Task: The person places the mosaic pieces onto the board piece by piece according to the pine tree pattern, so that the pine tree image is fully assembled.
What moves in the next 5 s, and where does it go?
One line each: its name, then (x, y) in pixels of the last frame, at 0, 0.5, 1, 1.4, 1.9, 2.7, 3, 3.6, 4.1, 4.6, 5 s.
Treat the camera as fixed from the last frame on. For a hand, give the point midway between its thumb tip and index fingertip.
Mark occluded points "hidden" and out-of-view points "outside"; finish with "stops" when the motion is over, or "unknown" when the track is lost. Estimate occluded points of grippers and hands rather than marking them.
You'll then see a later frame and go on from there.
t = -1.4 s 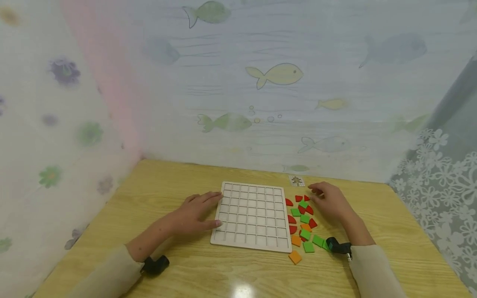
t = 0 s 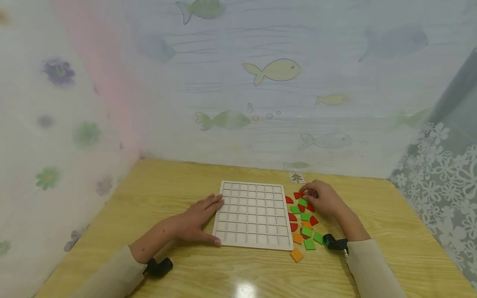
red triangle tile: (303, 195) (303, 196) (291, 193) (273, 188) (258, 185) (251, 189) stops
right hand: (300, 194) (303, 196) (291, 190) (272, 186) (256, 183) (250, 185) (250, 185) (251, 186) (261, 188) (284, 181) (294, 182)

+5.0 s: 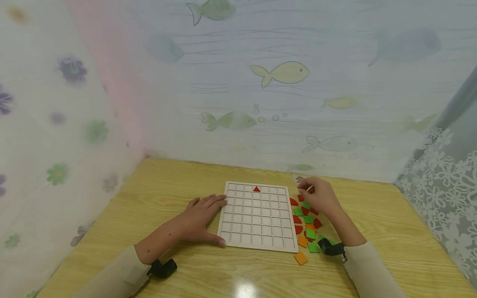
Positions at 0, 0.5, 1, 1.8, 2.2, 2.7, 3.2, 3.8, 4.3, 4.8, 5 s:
red quarter-circle tile: (301, 198) (301, 207) (300, 208) (301, 208) (301, 208) (300, 206) (288, 203) (276, 204) (268, 205) stops
right hand: (297, 190) (299, 204) (297, 206) (296, 208) (297, 208) (297, 205) (286, 201) (274, 201) (265, 202) stops

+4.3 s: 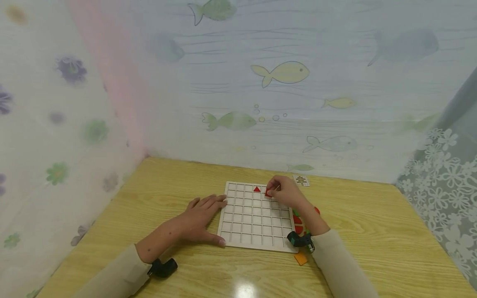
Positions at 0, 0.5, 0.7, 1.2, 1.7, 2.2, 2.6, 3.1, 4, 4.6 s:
red quarter-circle tile: (294, 203) (294, 203) (294, 203) (294, 203) (294, 203) (294, 203) (294, 202) (294, 202) (282, 197) (262, 193)
right hand: (266, 190) (263, 192) (263, 192) (262, 194) (278, 192) (293, 198) (290, 200) (290, 204) (280, 195) (261, 190)

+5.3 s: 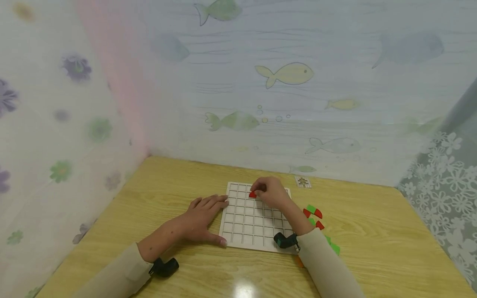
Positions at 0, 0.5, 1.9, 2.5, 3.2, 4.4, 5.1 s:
green square tile: (299, 214) (299, 214) (299, 214) (299, 214) (300, 213) (274, 198) (260, 195)
right hand: (252, 191) (249, 193) (290, 198) (295, 213) (296, 214) (272, 197) (258, 192)

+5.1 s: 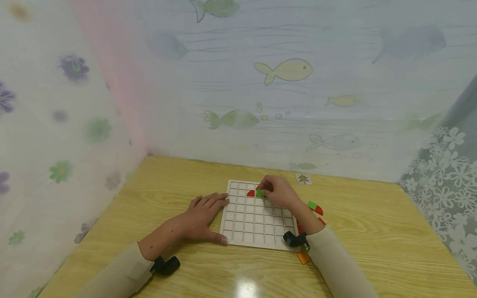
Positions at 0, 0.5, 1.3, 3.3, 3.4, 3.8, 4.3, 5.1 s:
red quarter-circle tile: (319, 210) (319, 210) hidden (318, 209) (317, 208) (308, 203) (289, 202) (276, 203)
right hand: (259, 190) (257, 193) (285, 191) (314, 209) (314, 207) (304, 201) (286, 198) (274, 200)

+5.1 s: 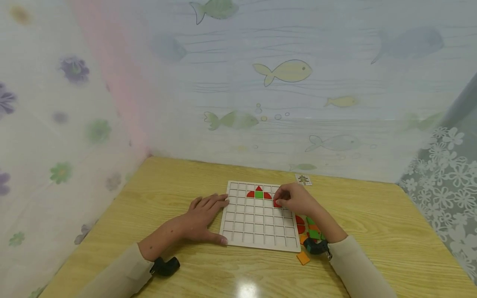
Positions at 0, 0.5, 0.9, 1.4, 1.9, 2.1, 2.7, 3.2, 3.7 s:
right hand: (274, 201) (274, 202) (282, 202) (298, 205) (302, 210) stops

